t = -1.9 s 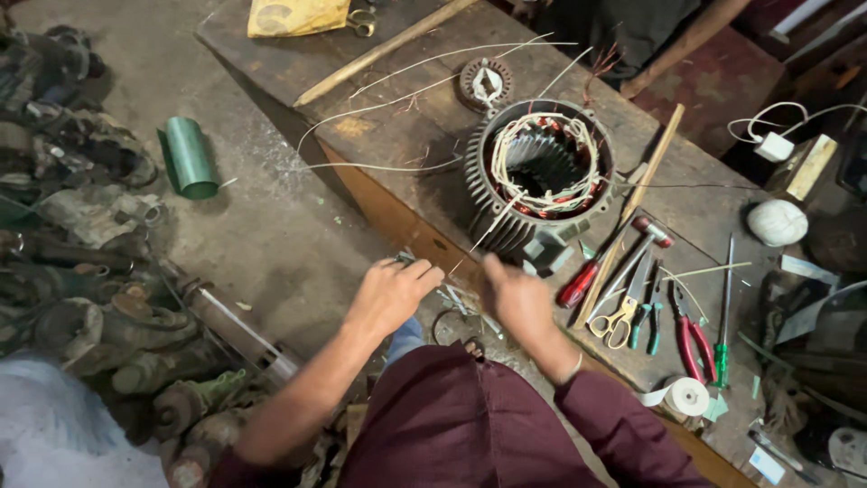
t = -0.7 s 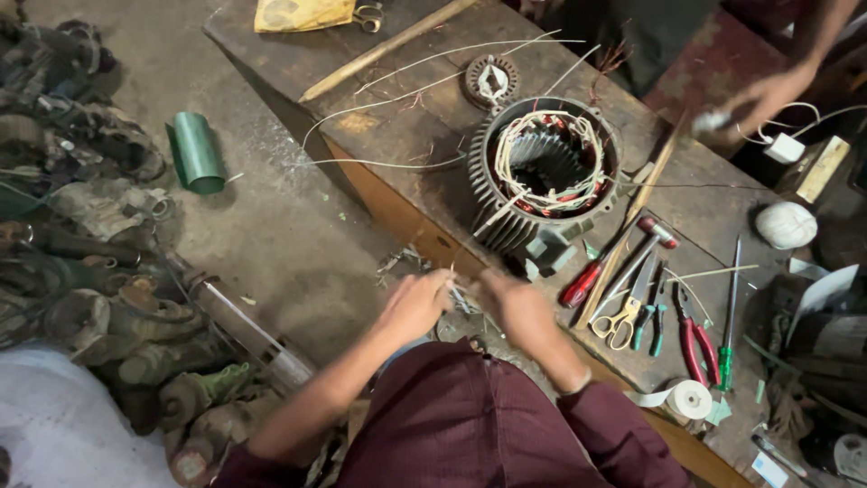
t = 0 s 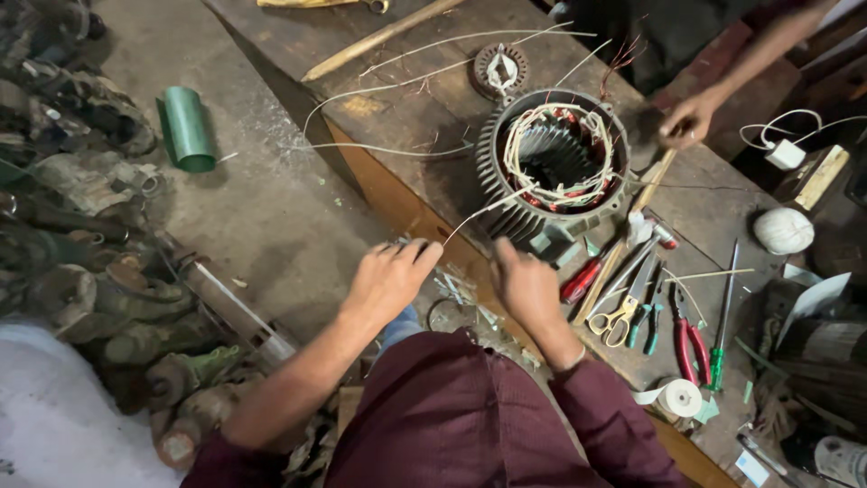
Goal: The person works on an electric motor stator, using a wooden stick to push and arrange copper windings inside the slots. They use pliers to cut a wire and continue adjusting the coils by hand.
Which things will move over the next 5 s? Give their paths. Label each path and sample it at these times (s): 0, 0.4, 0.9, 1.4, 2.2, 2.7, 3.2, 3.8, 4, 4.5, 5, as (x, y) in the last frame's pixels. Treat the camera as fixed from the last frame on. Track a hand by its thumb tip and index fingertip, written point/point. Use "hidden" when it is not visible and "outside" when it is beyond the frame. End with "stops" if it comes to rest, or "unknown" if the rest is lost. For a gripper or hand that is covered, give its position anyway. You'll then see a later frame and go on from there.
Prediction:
dark scraping knife: (496, 241) (466, 278) (490, 255) (473, 262) (512, 219) (487, 235) (451, 263) (483, 231) (484, 241) (473, 247) (527, 232)
white-sleeved copper lead wire: (481, 213) (497, 223) (494, 217) (486, 218) (473, 220) (482, 217) (482, 215) (489, 214) (489, 217) (484, 218) (491, 216)
left hand: (420, 263)/(433, 247) (438, 275)/(446, 256) (434, 258)/(451, 243) (419, 271)/(436, 253) (434, 260)/(440, 248) (420, 268)/(427, 258) (430, 271)/(430, 263) (424, 265)/(441, 251) (424, 267)/(439, 258) (429, 275)/(438, 258) (441, 262)/(451, 246)
right hand: (482, 280)/(489, 271) (485, 290)/(484, 270) (501, 272)/(505, 258) (480, 272)/(483, 259) (502, 246)/(515, 244) (478, 266)/(480, 264) (458, 281)/(465, 268) (479, 256)/(486, 254) (476, 265)/(486, 263) (474, 270)/(479, 263) (515, 245)/(525, 241)

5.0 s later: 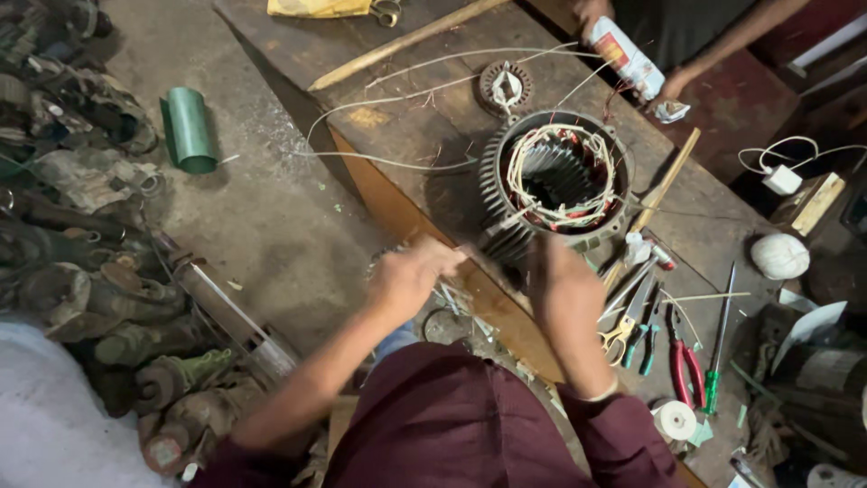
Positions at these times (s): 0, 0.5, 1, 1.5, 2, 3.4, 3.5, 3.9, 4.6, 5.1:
dark scraping knife: (534, 244) (490, 245) (471, 273) (484, 249) (477, 253) (487, 251) (463, 273) (480, 291) (700, 181) (706, 259)
white-sleeved copper lead wire: (499, 228) (492, 228) (496, 227) (491, 229) (485, 228) (498, 231) (496, 232) (493, 233) (517, 118) (517, 118)
left hand: (447, 272)/(457, 256) (426, 278)/(446, 262) (453, 287)/(456, 284) (426, 275)/(438, 263) (433, 270)/(442, 271) (434, 276)/(438, 273) (434, 278)/(444, 270) (424, 282)/(429, 268) (549, 259)/(478, 198) (530, 235)/(494, 165)
right hand: (522, 257)/(531, 253) (481, 270)/(491, 265) (474, 282)/(481, 271) (484, 272)/(490, 267) (475, 273)/(485, 269) (479, 270)/(489, 268) (472, 281)/(480, 270) (488, 306)/(491, 300) (684, 198)/(665, 194) (688, 258)/(669, 256)

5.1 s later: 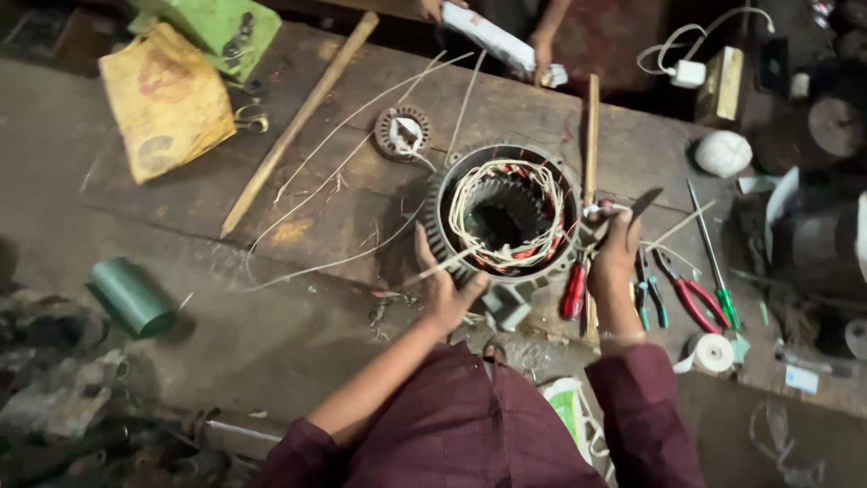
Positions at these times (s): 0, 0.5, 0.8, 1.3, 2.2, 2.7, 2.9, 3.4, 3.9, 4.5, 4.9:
dark scraping knife: (642, 205) (627, 294) (639, 314) (587, 317) (501, 351) (497, 357) (500, 364) (556, 293) (519, 307) (507, 334) (500, 363)
white-sleeved copper lead wire: hidden hidden hidden hidden (501, 307) (505, 317) (505, 318) (501, 307) (513, 298) (510, 299) (500, 290)
left hand: (487, 280)/(420, 229) (447, 221)/(427, 161) (461, 286)/(454, 261) (523, 293)/(529, 285) (474, 374)/(490, 366) (480, 373)/(490, 367) (481, 383)/(498, 376) (472, 342)/(475, 328) (472, 373)/(471, 371) (469, 378)/(471, 376) (491, 383)/(494, 378)
right hand: (627, 211)/(611, 215) (607, 300)/(591, 289) (616, 320)/(611, 308) (587, 337)/(586, 335) (510, 348)/(517, 341) (510, 354)/(510, 342) (514, 350)/(510, 342) (558, 327)/(562, 322) (515, 347)/(523, 334) (510, 349)/(515, 335) (507, 365)/(499, 342)

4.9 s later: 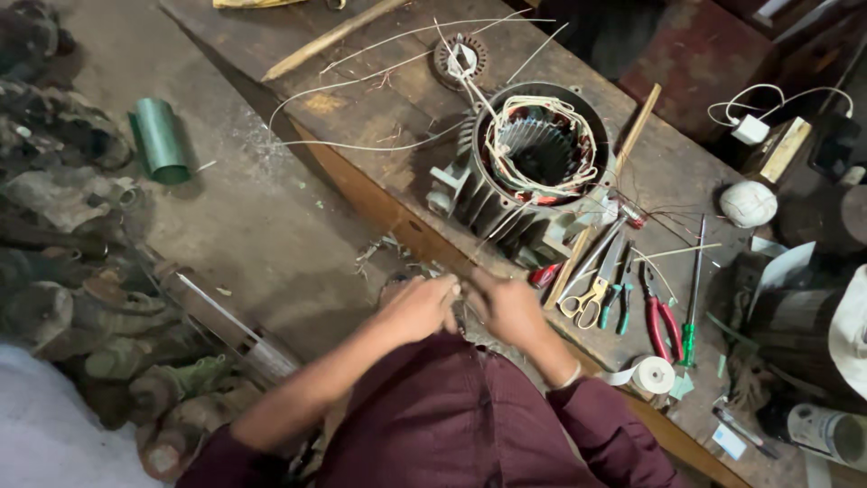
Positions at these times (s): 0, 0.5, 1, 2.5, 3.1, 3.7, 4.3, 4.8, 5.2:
dark scraping knife: (467, 283) (505, 236) (501, 243) (501, 241) (475, 267) (489, 254) (511, 258) (472, 263) (498, 245)
left hand: (449, 303)/(454, 300) (436, 280)/(449, 273) (435, 280)/(445, 272) (434, 277)/(445, 267) (428, 268)/(446, 260) (434, 278)/(449, 266) (457, 287)/(465, 276) (437, 271)/(448, 264) (425, 276)/(442, 266)
right hand: (473, 288)/(476, 264) (486, 276)/(499, 266) (486, 273)/(496, 266) (489, 273)/(497, 267) (494, 273)/(494, 261) (481, 278)/(489, 272) (507, 267)/(516, 266) (483, 283)/(488, 261) (485, 266)/(497, 265)

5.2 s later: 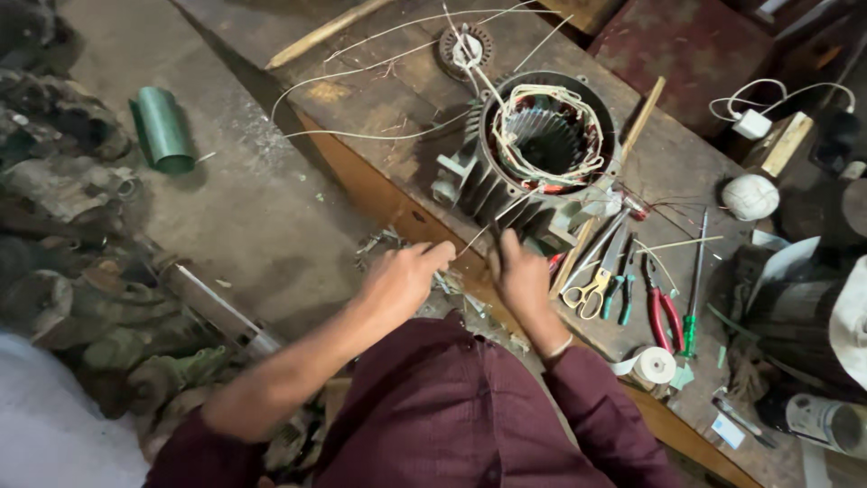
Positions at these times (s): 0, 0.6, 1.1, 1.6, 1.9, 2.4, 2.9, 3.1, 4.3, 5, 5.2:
dark scraping knife: (497, 236) (473, 276) (485, 251) (461, 260) (465, 276) (496, 242) (486, 256) (458, 277) (468, 272) (470, 273) (505, 234)
left hand: (424, 268)/(441, 258) (438, 283)/(443, 274) (429, 268)/(440, 259) (428, 278)/(444, 259) (449, 289)/(449, 286) (437, 276)/(448, 266) (432, 281)/(441, 271) stops
right hand: (484, 258)/(497, 256) (487, 270)/(480, 254) (483, 271)/(497, 261) (473, 280)/(477, 257) (468, 290)/(477, 280) (497, 265)/(504, 266) (480, 278)/(489, 271) (464, 294)/(472, 284) (478, 281)/(476, 267) (488, 277)/(492, 259) (493, 259)/(505, 258)

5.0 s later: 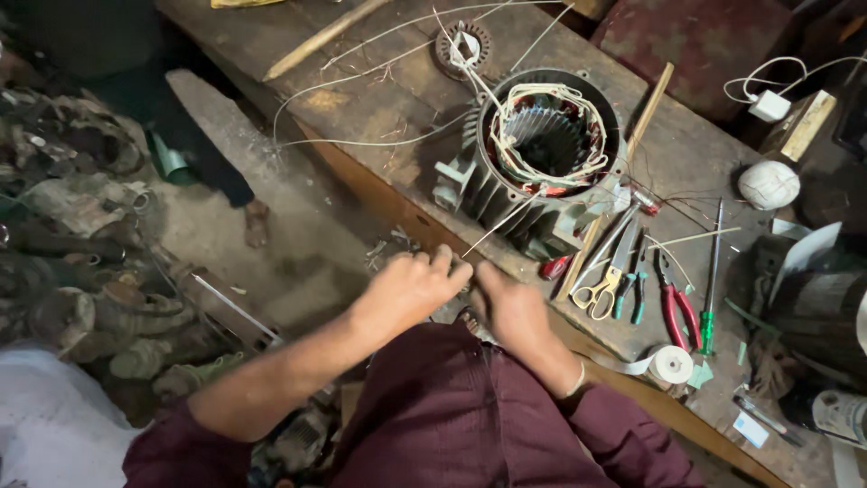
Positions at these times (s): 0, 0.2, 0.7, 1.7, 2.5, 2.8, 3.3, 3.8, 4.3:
dark scraping knife: (473, 271) (507, 231) (481, 267) (566, 208) (491, 253) (488, 259) (504, 236) (489, 272) (635, 274)
white-sleeved copper lead wire: (496, 226) (499, 218) (494, 220) (506, 208) (502, 220) (503, 218) (511, 225) (505, 229) (505, 229)
left hand: (437, 275)/(445, 268) (438, 280)/(442, 273) (436, 269)/(449, 254) (456, 243)/(463, 242) (448, 270)/(450, 265) (462, 278)/(468, 274) (445, 278)/(460, 271) (434, 278)/(451, 264) (385, 204)/(393, 200)
right hand: (491, 274)/(494, 257) (496, 257)/(508, 255) (492, 270)/(493, 265) (550, 236)/(570, 249) (488, 273)/(496, 262) (483, 275)/(487, 260) (494, 266)/(509, 265) (493, 285)/(496, 280) (626, 292)/(640, 293)

